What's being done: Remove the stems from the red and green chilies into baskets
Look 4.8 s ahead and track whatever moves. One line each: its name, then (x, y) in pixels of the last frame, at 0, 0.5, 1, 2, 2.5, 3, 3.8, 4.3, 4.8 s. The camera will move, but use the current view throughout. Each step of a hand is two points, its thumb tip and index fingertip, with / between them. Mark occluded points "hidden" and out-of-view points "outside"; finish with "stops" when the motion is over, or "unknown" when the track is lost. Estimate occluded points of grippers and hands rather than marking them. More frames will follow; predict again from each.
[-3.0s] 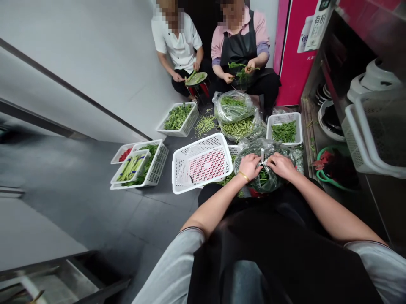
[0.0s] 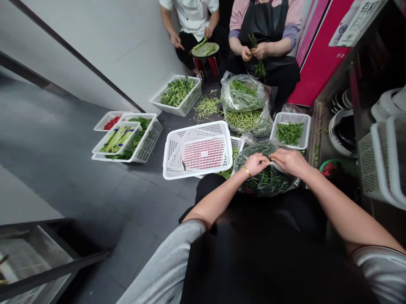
clear plastic bag of green chilies: (266, 171) (260, 165) (264, 174) (262, 170) (264, 170) (263, 171) (264, 171) stops
left hand: (268, 163)/(268, 165) (269, 163)/(270, 165) (268, 165)/(266, 168) (267, 164)/(267, 165) (268, 162)/(268, 163) (266, 165)/(266, 166) (265, 166)/(263, 169) stops

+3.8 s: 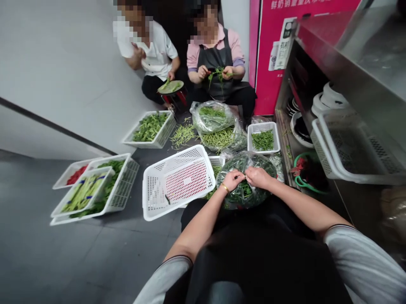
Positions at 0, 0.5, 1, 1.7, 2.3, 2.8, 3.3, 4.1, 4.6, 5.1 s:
left hand: (245, 177)/(244, 179) (245, 178)/(244, 180) (247, 180)/(245, 182) (228, 173)/(226, 176) (223, 183)/(217, 178) (213, 183)/(211, 184) (211, 176)/(212, 172) (246, 213)/(250, 212) (254, 196)/(255, 193) (245, 183)/(246, 184)
right hand: (247, 175)/(247, 176) (248, 178)/(248, 179) (250, 183)/(254, 182) (254, 178)/(259, 179) (247, 189)/(247, 181) (282, 169)/(283, 171) (276, 168)/(276, 165) (255, 186)/(258, 187) (259, 190)/(261, 190) (260, 174)/(262, 175)

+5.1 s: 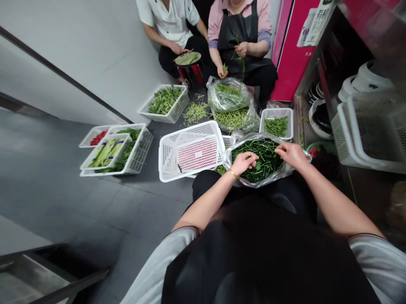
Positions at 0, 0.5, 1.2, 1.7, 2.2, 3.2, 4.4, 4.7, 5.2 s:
handful of green chilies: (253, 159) (256, 159) (247, 157) (245, 158) (252, 153) (243, 161) (253, 153) (252, 153) (251, 158)
left hand: (258, 157)/(258, 159) (261, 151)/(258, 156) (253, 153)/(252, 156) (253, 148)/(250, 158) (260, 154)/(258, 153) (253, 157)/(249, 159) (263, 156)/(258, 155) (262, 156)/(253, 158) (265, 165)/(253, 164)
right hand: (273, 151)/(274, 154) (259, 149)/(261, 147) (262, 151)/(265, 153) (261, 155)/(261, 152) (261, 143)/(264, 146) (263, 156)/(266, 155) (261, 146)/(263, 148) (261, 150)/(264, 151) (257, 150)/(261, 159)

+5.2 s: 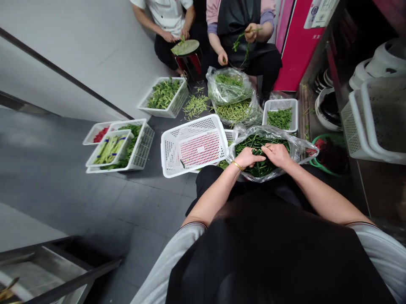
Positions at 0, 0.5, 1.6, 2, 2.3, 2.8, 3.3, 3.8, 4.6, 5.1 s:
handful of green chilies: (256, 153) (253, 152) (259, 149) (256, 159) (250, 158) (262, 145) (261, 153) (259, 158) (249, 161) (255, 169)
left hand: (270, 159)/(258, 158) (267, 153)/(261, 152) (272, 157)/(262, 156) (268, 164)/(257, 161) (262, 154)/(259, 155) (268, 150)/(265, 147) (267, 158)/(264, 155) (266, 166)/(258, 164) (258, 153)/(257, 155) (265, 159)/(263, 160)
right hand: (262, 144)/(266, 154) (272, 146)/(274, 151) (270, 141)/(273, 151) (265, 148)/(269, 158) (276, 159)/(277, 160) (272, 141)/(271, 144) (269, 162)/(272, 165) (263, 159)/(273, 165) (277, 151)/(274, 151) (265, 169)/(264, 166)

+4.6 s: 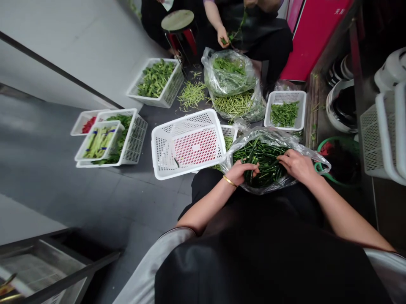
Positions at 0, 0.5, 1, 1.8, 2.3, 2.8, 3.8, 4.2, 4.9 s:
handful of green chilies: (249, 174) (255, 183) (254, 178) (268, 163) (264, 166) (241, 160) (259, 155) (268, 157) (250, 159)
left hand: (260, 166)/(258, 166) (267, 173)/(264, 172) (260, 179)/(258, 178) (270, 174)/(268, 168) (263, 173)/(260, 169) (254, 163)/(248, 160) (266, 164)/(263, 155) (271, 166)/(270, 153) unknown
right hand: (281, 160)/(278, 158) (266, 185)/(265, 180) (259, 168)/(266, 176) (280, 157)/(276, 158) (274, 160)/(275, 159) (270, 155)/(271, 154) (264, 149)/(271, 158) (277, 149)/(281, 160) unknown

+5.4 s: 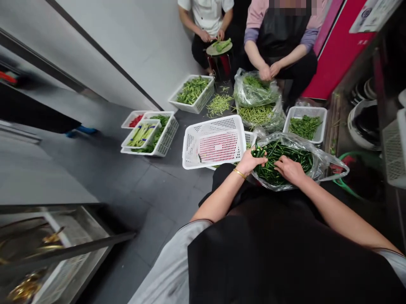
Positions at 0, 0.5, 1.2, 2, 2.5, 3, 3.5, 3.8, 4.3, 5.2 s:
handful of green chilies: (259, 154) (282, 146) (278, 152) (285, 148) (270, 173) (218, 138) (223, 149) stops
small bunch of green chilies: hidden hidden hidden hidden hidden hidden (289, 154) (283, 160) (279, 163) (275, 153)
left hand: (269, 160)/(262, 154) (286, 155)/(284, 148) (283, 163)/(281, 155) (293, 156)/(289, 151) (282, 169)/(280, 167) (227, 136)/(218, 132) (296, 159)/(295, 155) (289, 165)/(282, 164) (283, 168)/(279, 168) (282, 158)/(278, 156)
right hand: (276, 166)/(276, 165) (286, 151)/(287, 152) (296, 145)/(294, 158) (304, 154)/(298, 160) (274, 179)/(278, 182) (276, 154)/(280, 152) (294, 147)/(295, 150) (288, 155)/(290, 160) (283, 160)/(280, 157) (285, 148)/(284, 152)

